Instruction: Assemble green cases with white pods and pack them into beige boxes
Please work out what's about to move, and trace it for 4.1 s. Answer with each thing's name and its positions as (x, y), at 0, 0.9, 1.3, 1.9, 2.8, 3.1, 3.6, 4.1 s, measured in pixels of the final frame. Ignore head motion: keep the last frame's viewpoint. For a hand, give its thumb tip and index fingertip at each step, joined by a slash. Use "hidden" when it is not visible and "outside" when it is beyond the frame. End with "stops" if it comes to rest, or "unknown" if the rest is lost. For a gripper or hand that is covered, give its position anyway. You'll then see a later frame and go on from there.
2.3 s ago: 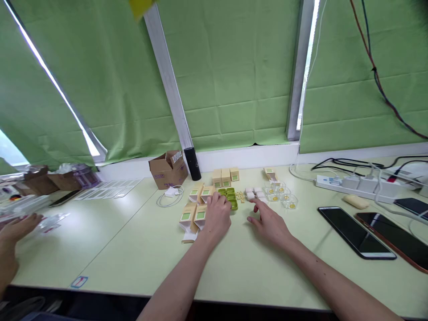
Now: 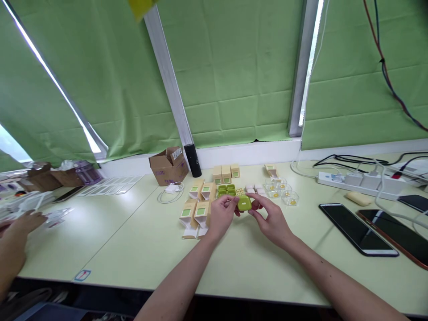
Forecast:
green square case: (244, 203) (249, 200) (247, 205) (229, 185) (233, 192) stops
left hand: (239, 196)/(239, 204) (242, 205)/(241, 202) (245, 212)/(248, 196) (230, 189)/(227, 180) (232, 197)/(229, 185) (230, 196)/(228, 185) (234, 197)/(230, 186) (236, 198)/(232, 187)
right hand: (252, 210)/(246, 195) (254, 203)/(250, 195) (251, 204)/(248, 197) (250, 207)/(250, 204) (247, 201)/(244, 199) (247, 203)/(244, 203) (254, 211)/(253, 214) (251, 202)/(256, 201)

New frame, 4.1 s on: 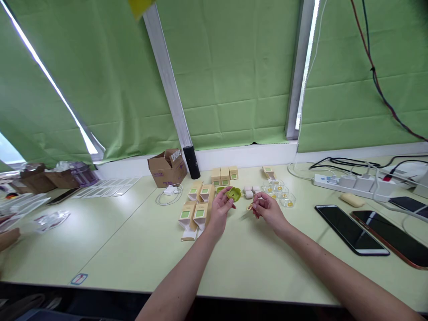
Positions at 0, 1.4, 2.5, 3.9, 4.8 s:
green square case: (234, 194) (244, 201) (244, 206) (244, 204) (247, 204)
small gold clasp: (250, 207) (251, 197) hidden hidden (242, 205)
left hand: (235, 200)/(231, 189) (246, 210)/(238, 197) (250, 215)/(241, 200) (245, 211)/(241, 197) (243, 206)/(242, 204)
right hand: (250, 204)/(255, 203) (254, 199)/(252, 198) (254, 204)/(248, 203) (253, 211)/(247, 197) (254, 211)/(246, 197)

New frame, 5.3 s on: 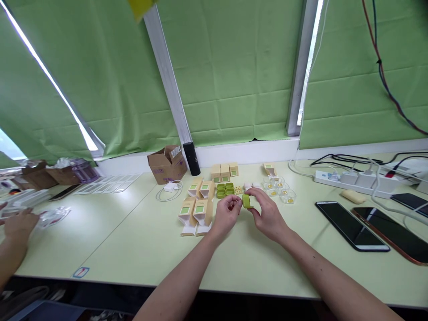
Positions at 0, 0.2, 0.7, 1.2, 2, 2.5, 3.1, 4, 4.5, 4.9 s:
left hand: (245, 201)/(242, 205) (245, 200)/(242, 205) (244, 201)/(241, 205) (244, 200)/(241, 205) (243, 200)/(239, 205) (241, 199)/(238, 204) (244, 207)/(245, 192) stops

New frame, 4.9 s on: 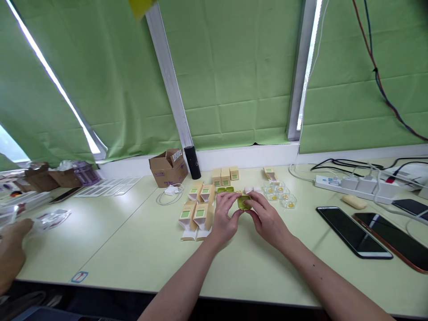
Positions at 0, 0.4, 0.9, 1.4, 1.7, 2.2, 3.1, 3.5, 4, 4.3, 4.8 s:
green square case: (244, 203) (244, 202) (244, 202) (243, 202) (245, 202) (241, 203) (246, 203) (248, 203) (246, 205) (234, 195) (230, 194)
left hand: (241, 208)/(242, 195) (241, 208)/(243, 195) (241, 209)/(242, 195) (241, 209)/(242, 195) (242, 208)/(242, 194) (237, 199)/(235, 204) (242, 204)/(240, 207) (244, 209)/(238, 199) (247, 214)/(248, 199) (238, 201)/(233, 190) (229, 199)/(228, 191)
right hand: (251, 209)/(242, 202) (251, 209)/(242, 205) (252, 209)/(242, 206) (252, 209)/(242, 203) (251, 209)/(244, 199) (248, 214)/(243, 194) (250, 209)/(248, 198) (254, 205)/(248, 197) (249, 205)/(248, 199) (260, 193)/(258, 190) (266, 202)/(261, 197)

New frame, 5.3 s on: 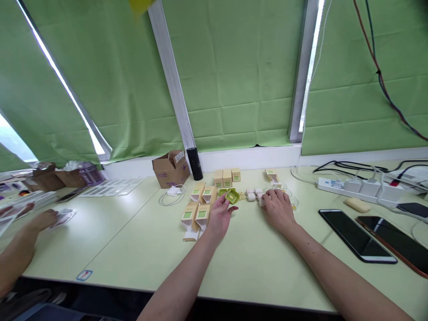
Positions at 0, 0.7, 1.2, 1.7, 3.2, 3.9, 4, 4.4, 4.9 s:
green square case: (232, 196) (232, 197) (233, 198) (235, 199) (242, 203) stops
white pod: (262, 202) (253, 193) (254, 199) (257, 200) (250, 204) stops
left hand: (230, 201)/(231, 193) (228, 200)/(231, 194) (230, 201)/(232, 194) (231, 201)/(234, 195) (243, 202)/(240, 198) (246, 205)/(240, 203) (246, 205)/(239, 203) (247, 207)/(240, 204) (248, 206)/(240, 207)
right hand: (267, 204)/(262, 201) (258, 194)/(252, 193) (259, 201)/(255, 195) (259, 203)/(257, 195) (251, 204)/(250, 200) (250, 205)/(248, 202) (249, 205)/(248, 203) (249, 204)/(247, 203) (249, 203)/(246, 199)

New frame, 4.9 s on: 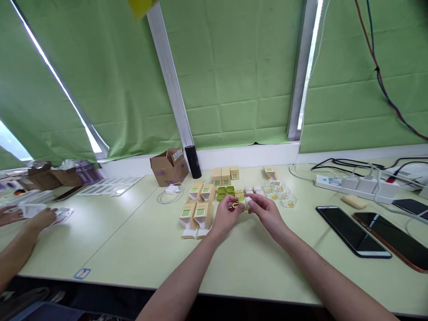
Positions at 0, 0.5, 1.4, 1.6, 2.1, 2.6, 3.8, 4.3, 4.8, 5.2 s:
left hand: (246, 203)/(238, 204) (245, 202)/(237, 204) (244, 203)/(239, 200) (246, 205)/(239, 200) (245, 204)/(240, 201) (247, 208)/(244, 195) stops
right hand: (248, 200)/(245, 197) (247, 200)/(246, 197) (248, 201)/(246, 192) (247, 201)/(245, 193) (247, 201)/(246, 197) (248, 201)/(251, 200) (250, 210)/(241, 201) stops

